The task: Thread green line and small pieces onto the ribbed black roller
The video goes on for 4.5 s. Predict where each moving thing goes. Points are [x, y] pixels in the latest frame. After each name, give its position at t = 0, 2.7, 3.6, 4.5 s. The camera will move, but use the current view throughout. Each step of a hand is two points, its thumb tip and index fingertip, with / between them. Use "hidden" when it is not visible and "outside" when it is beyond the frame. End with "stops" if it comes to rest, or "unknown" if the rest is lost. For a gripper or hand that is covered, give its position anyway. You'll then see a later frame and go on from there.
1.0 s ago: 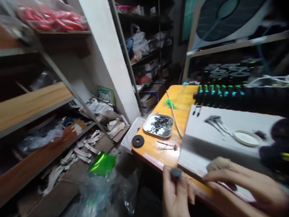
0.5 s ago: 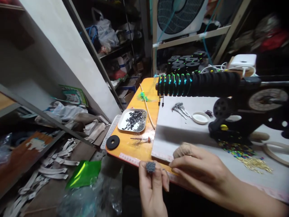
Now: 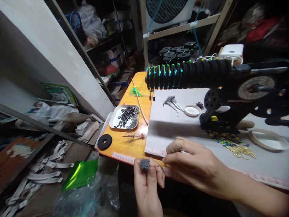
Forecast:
gray bundle of small stoppers on wires: [145, 164] [142, 175] [152, 167] [154, 181]
left hand: [148, 164]/[155, 174] [154, 169]/[155, 180] [158, 165]/[158, 167] [154, 176]/[160, 183]
right hand: [170, 165]/[165, 166] [178, 174]/[171, 180] [173, 165]/[170, 172] [174, 166]/[168, 172]

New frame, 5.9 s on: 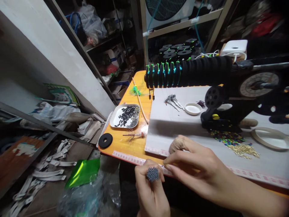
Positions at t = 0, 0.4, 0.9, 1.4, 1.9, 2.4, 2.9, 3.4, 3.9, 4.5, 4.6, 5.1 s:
gray bundle of small stoppers on wires: [153, 174] [154, 171] [133, 190] [122, 147] [117, 123] [139, 159] [141, 164] [142, 167] [143, 168] [138, 169] [139, 170] [140, 180]
small black cylindrical piece: hidden hidden hidden hidden hidden [162, 168] [167, 170] [168, 171] [170, 171] [168, 171] stops
left hand: [152, 170]/[159, 178] [155, 167]/[160, 177] [138, 179]/[144, 181] [117, 124]/[116, 123] [130, 128]/[131, 130] [169, 171]/[155, 162] [169, 172]/[162, 170] [169, 172]/[163, 171] [173, 174]/[166, 172] [162, 170]/[159, 172] [164, 171]/[159, 170] [162, 173]/[163, 176]
right hand: [171, 163]/[166, 170] [169, 162]/[164, 166] [174, 167]/[169, 170] [175, 165]/[174, 169] [175, 157]/[172, 164] [179, 164]/[185, 176] [182, 170]/[189, 179] [180, 171]/[188, 178] [179, 169]/[185, 178] [174, 178]/[160, 171] [174, 180]/[163, 172] [174, 174]/[166, 175]

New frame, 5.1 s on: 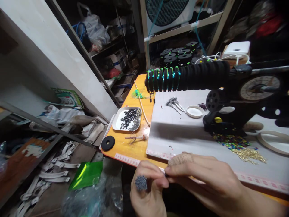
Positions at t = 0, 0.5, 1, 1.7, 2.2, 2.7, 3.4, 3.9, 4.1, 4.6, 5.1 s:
gray bundle of small stoppers on wires: [141, 183] [145, 163] [147, 158] [145, 158] [146, 161] [137, 183] [139, 192] [140, 177] [140, 172] [141, 163] [151, 167]
small black cylindrical piece: [166, 175] [166, 171] [168, 168] [165, 165] [167, 168] [167, 171] [151, 162] [139, 156] [144, 156] [158, 157] hidden
left hand: [162, 177]/[163, 180] [164, 170]/[162, 169] [166, 167]/[164, 167] [161, 165]/[161, 167] [165, 168]/[163, 168] [162, 179]/[162, 182] [155, 195]/[168, 209] unknown
right hand: [174, 177]/[166, 179] [174, 175]/[165, 173] [170, 171]/[158, 158] [176, 166]/[175, 166] [173, 169]/[171, 170] [177, 173]/[168, 171] [177, 163]/[162, 164] [162, 195]/[140, 183] [159, 191]/[150, 191] [172, 175]/[159, 177] [163, 166]/[158, 171]

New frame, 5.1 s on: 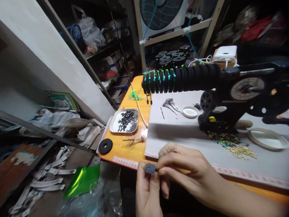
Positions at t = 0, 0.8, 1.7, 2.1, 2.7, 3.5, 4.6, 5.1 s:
gray bundle of small stoppers on wires: [150, 169] [150, 171] [136, 173] [139, 186] [140, 187] [149, 178] hidden hidden
left hand: [154, 168]/[159, 174] [154, 168]/[157, 174] [140, 168]/[146, 179] [143, 177]/[146, 181] [144, 178]/[146, 181] [150, 173]/[155, 177] unknown
right hand: [162, 167]/[157, 172] [164, 166]/[158, 171] [163, 167]/[160, 172] [161, 173]/[158, 180] [161, 174]/[158, 180] [162, 169]/[159, 177] [157, 154]/[151, 152] [162, 99]/[153, 102]

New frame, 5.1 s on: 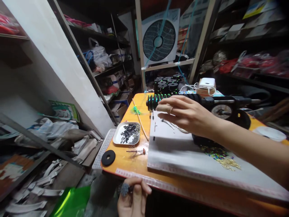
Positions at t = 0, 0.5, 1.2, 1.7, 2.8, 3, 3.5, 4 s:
gray bundle of small stoppers on wires: hidden [133, 154] [140, 171] [152, 170] [141, 173] [142, 173] [143, 177] [132, 159]
orange bundle of small stoppers on wires: [141, 151] [141, 151] [146, 160] [155, 162] [142, 166] [143, 166] [140, 172] hidden
right hand: [164, 116]/[158, 118] [170, 170]/[162, 170] [162, 158]/[161, 163] [166, 156]/[162, 159] [162, 159]/[162, 161] [162, 159]/[161, 161] [167, 162]/[165, 166] [167, 152]/[168, 156]

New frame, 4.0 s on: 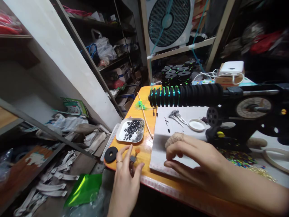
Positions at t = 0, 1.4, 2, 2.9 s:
gray bundle of small stoppers on wires: [133, 159] [143, 170] [148, 174] [123, 129]
small black cylindrical piece: [168, 131] [166, 129] [165, 130] [158, 123]
left hand: [137, 161]/[134, 147] [150, 169]/[152, 177] [149, 171]/[152, 182] [128, 131]/[130, 132]
right hand: [169, 159]/[170, 164] [165, 169]/[162, 172] [164, 173]/[161, 175] [173, 155]/[169, 160]

